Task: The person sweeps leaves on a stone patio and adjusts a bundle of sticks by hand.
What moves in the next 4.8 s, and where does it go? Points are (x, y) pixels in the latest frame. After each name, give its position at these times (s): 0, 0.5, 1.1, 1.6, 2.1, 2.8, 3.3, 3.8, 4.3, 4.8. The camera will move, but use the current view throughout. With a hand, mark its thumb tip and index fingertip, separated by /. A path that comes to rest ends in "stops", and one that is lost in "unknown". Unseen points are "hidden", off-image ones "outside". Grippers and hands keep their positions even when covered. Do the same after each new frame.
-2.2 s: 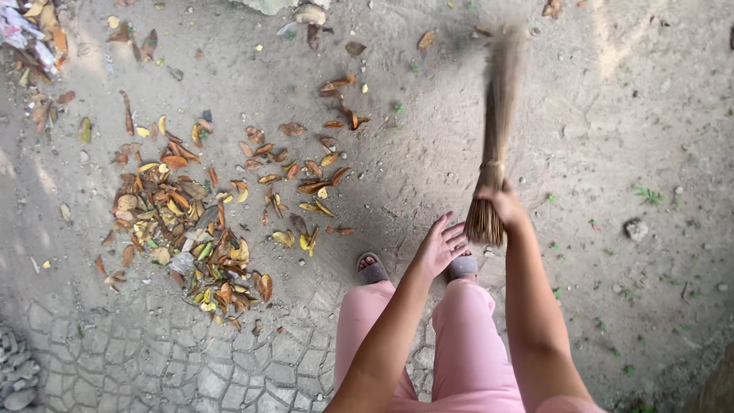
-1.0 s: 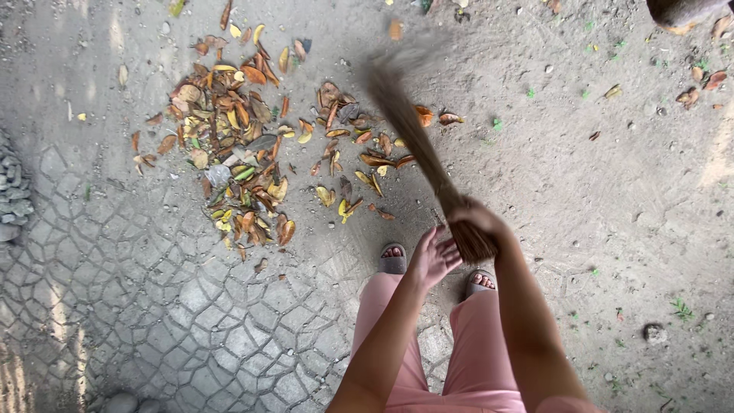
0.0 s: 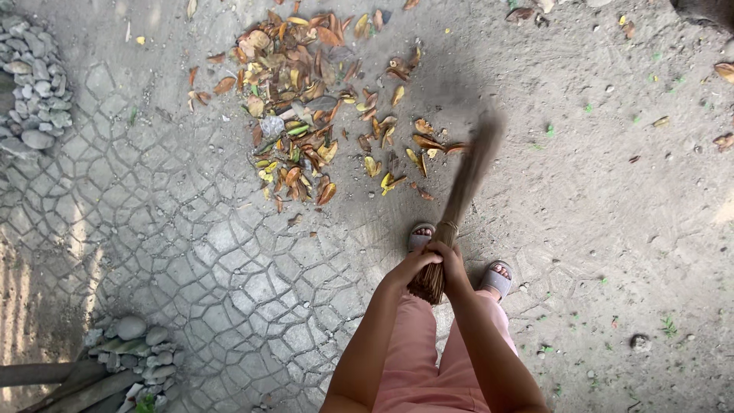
stick broom: (459, 204) (368, 171) (359, 189) (375, 249) (393, 119) (405, 140) (464, 212) (496, 108) (555, 31) (532, 21)
pile of dry leaves: (296, 103) (296, 103) (276, 131) (257, 137) (257, 137) (288, 131) (307, 107) stops
left hand: (436, 255)/(435, 237) (389, 242)/(377, 221) (382, 243)/(370, 234) (412, 281)/(402, 266) (398, 256)/(406, 243) (447, 229)/(450, 224) (470, 215)/(481, 213) (488, 170)/(492, 154) (511, 102)/(518, 101) (484, 100)/(488, 102)
right hand: (433, 244)/(431, 239) (380, 231)/(376, 225) (370, 233)/(364, 237) (416, 267)/(405, 273) (414, 173)/(416, 173) (443, 169)/(448, 172) (483, 197)/(484, 214) (521, 136)/(513, 149) (545, 62)/(539, 79) (517, 56)/(509, 75)

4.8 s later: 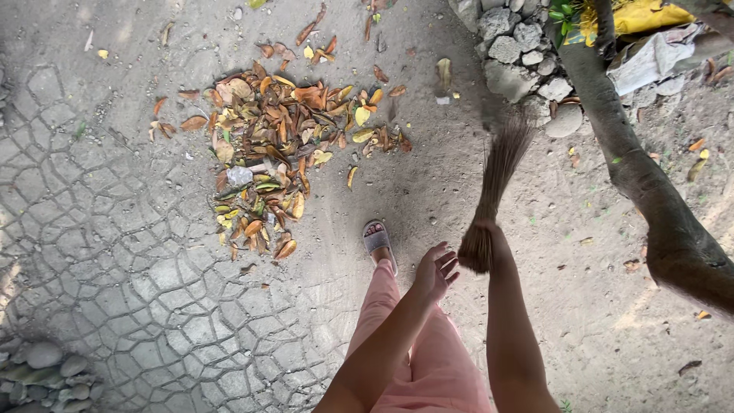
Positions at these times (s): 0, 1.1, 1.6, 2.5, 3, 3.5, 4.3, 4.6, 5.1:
stick broom: (491, 195) (396, 113) (394, 188) (430, 112) (436, 122) (412, 83) (271, 316) (267, 305) (274, 176)
pile of dry leaves: (273, 143) (273, 143) (273, 143) (273, 143) (273, 143) (273, 143) (273, 143) (273, 143) (215, 147)
left hand: (441, 249)/(445, 243) (394, 205)/(401, 202) (411, 189)/(419, 188) (449, 115)/(446, 118) (474, 125)/(464, 128) (447, 138)/(428, 134) (293, 318)/(294, 311) (287, 302)/(288, 298) (302, 234)/(299, 216)
right hand: (474, 223)/(465, 231) (417, 164)/(413, 165) (414, 180)/(416, 191) (453, 119)/(444, 130) (470, 123)/(459, 132) (439, 135)/(427, 144) (295, 314)/(300, 321) (289, 301)/(292, 311) (314, 217)/(312, 223)

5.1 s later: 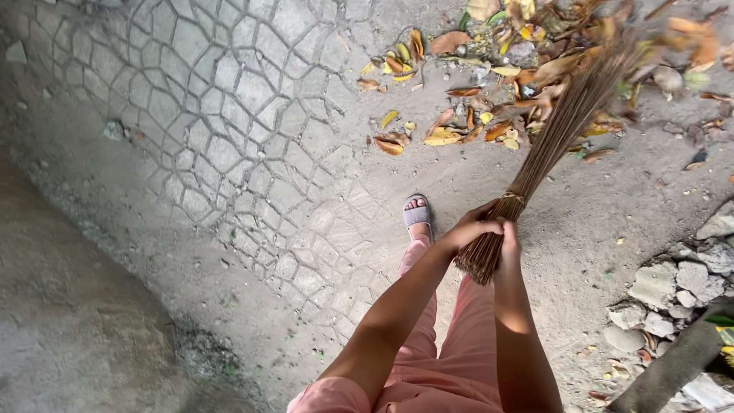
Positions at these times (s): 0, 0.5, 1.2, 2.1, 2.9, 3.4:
stick broom: (539, 161) (395, 223) (447, 189) (643, 165) (658, 176) (645, 210)
pile of dry leaves: (550, 75) (551, 75) (590, 70) (707, 52) outside outside
left hand: (498, 229)/(497, 201) (416, 246)/(407, 234) (443, 250)/(433, 222) (627, 234)/(607, 199) (640, 247)/(626, 218) (643, 246)/(635, 237)
right hand: (504, 218)/(491, 215) (417, 243)/(405, 247) (448, 237)/(432, 233) (624, 223)/(602, 221) (642, 236)/(618, 233) (642, 242)/(622, 237)

